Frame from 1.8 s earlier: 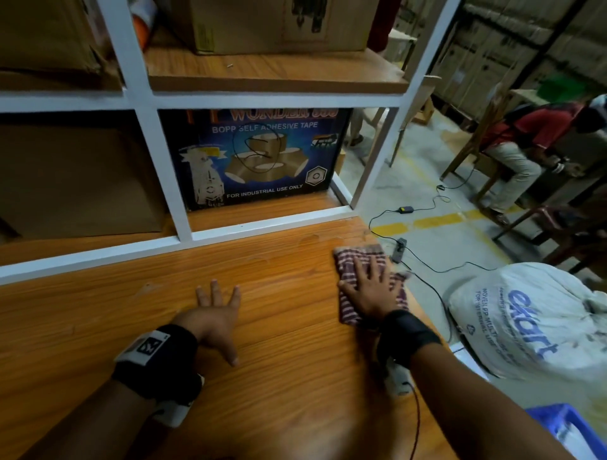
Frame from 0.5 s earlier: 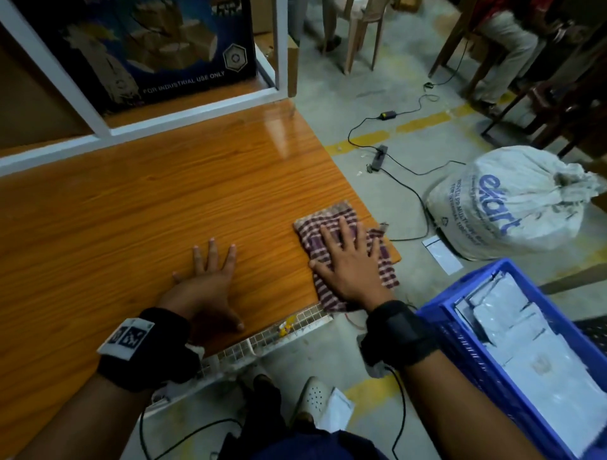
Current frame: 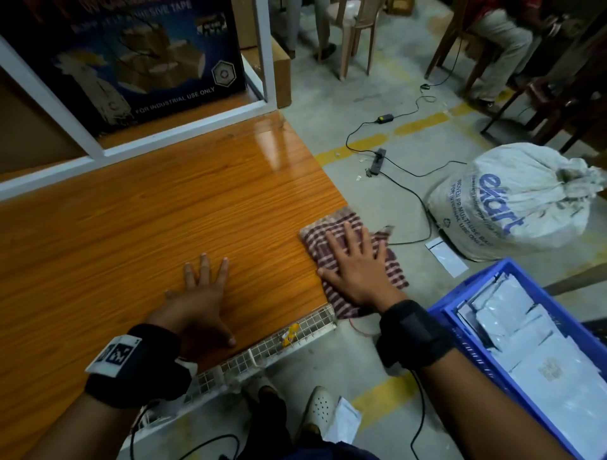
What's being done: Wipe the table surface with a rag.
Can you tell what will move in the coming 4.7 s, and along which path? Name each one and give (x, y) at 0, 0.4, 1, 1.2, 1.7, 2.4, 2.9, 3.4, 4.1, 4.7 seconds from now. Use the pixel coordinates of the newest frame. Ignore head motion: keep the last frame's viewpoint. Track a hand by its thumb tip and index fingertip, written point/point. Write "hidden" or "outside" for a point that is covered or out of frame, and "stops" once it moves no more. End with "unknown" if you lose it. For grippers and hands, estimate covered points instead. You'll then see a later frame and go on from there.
maroon and white checkered rag: (351, 261) (327, 241) (277, 174) (273, 148) (220, 159) (234, 224) (190, 313) outside outside hidden
left hand: (233, 346)/(222, 259) (214, 287)/(206, 222) (182, 232)/(182, 168) (185, 229)/(183, 167) (185, 229)/(183, 168) (165, 269)/(152, 248) (107, 396)/(90, 355) outside outside unknown
right hand: (316, 268)/(326, 232) (301, 254)/(304, 216) (248, 183)/(261, 156) (246, 151)/(261, 128) (195, 167)/(204, 144) (194, 238)/(206, 206) (152, 346)/(149, 298) outside outside unknown

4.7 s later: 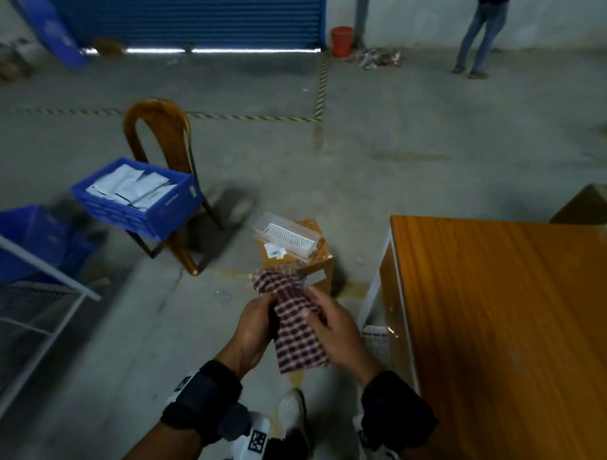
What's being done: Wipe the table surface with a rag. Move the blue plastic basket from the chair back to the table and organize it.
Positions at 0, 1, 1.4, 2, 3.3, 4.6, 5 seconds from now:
maroon and white checkered rag: (294, 319) (274, 214) (279, 219) (282, 219) hidden hidden hidden
left hand: (276, 297)/(292, 299) (265, 224)/(269, 215) (270, 232)/(273, 228) (277, 219)/(278, 225) outside unknown
right hand: (302, 309)/(303, 284) (281, 202)/(282, 199) (281, 211)/(286, 216) (284, 218)/(284, 221) outside unknown

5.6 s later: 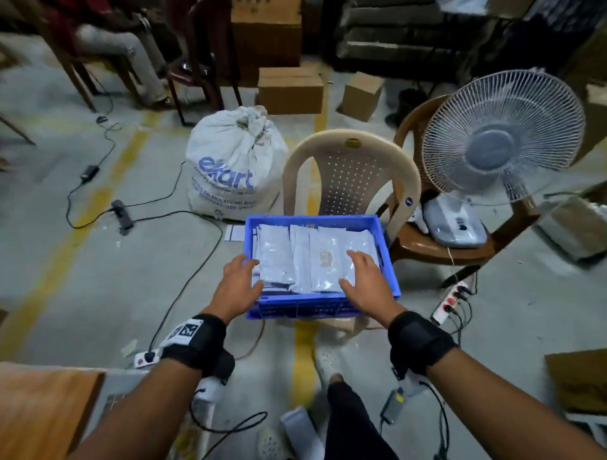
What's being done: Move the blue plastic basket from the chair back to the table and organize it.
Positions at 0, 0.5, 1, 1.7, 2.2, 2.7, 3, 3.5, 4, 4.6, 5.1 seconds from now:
blue plastic basket of packets: (319, 265) (319, 265) (319, 265) (284, 267) (205, 230) (87, 188) outside outside outside outside outside
left hand: (259, 282)/(254, 262) (271, 249)/(258, 247) (268, 255)/(245, 243) (236, 270)/(204, 286) (122, 214)/(60, 247) outside outside outside outside outside outside
right hand: (341, 279)/(350, 251) (354, 248)/(356, 235) (368, 251)/(377, 240) (319, 230)/(333, 208) (262, 180)/(276, 163) (151, 97)/(169, 66) (27, 142)/(54, 95) outside outside outside outside

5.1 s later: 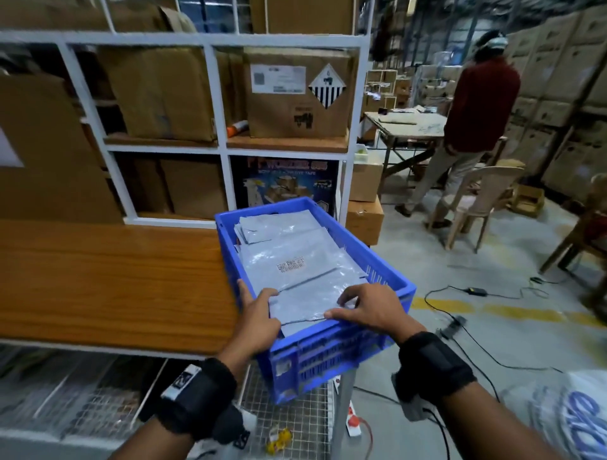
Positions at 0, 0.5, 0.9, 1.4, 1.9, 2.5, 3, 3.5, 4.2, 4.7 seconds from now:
blue plastic basket of packets: (303, 289) (307, 276) (295, 266) (300, 263) (297, 277) stops
white plastic mailer packet: outside outside outside outside outside outside outside outside (305, 257) (300, 262)
left hand: (271, 324)/(284, 297) (280, 283)/(268, 296) (257, 269)/(247, 283) (257, 274)/(250, 278) (243, 407)/(252, 379) outside outside outside (266, 248)/(264, 245) (267, 268)/(256, 249)
right hand: (325, 313)/(343, 306) (332, 304)/(343, 296) (306, 289)/(320, 284) (301, 292)/(327, 277) (268, 410)/(304, 376) outside outside outside (319, 259)/(355, 234) (343, 276)/(350, 267)

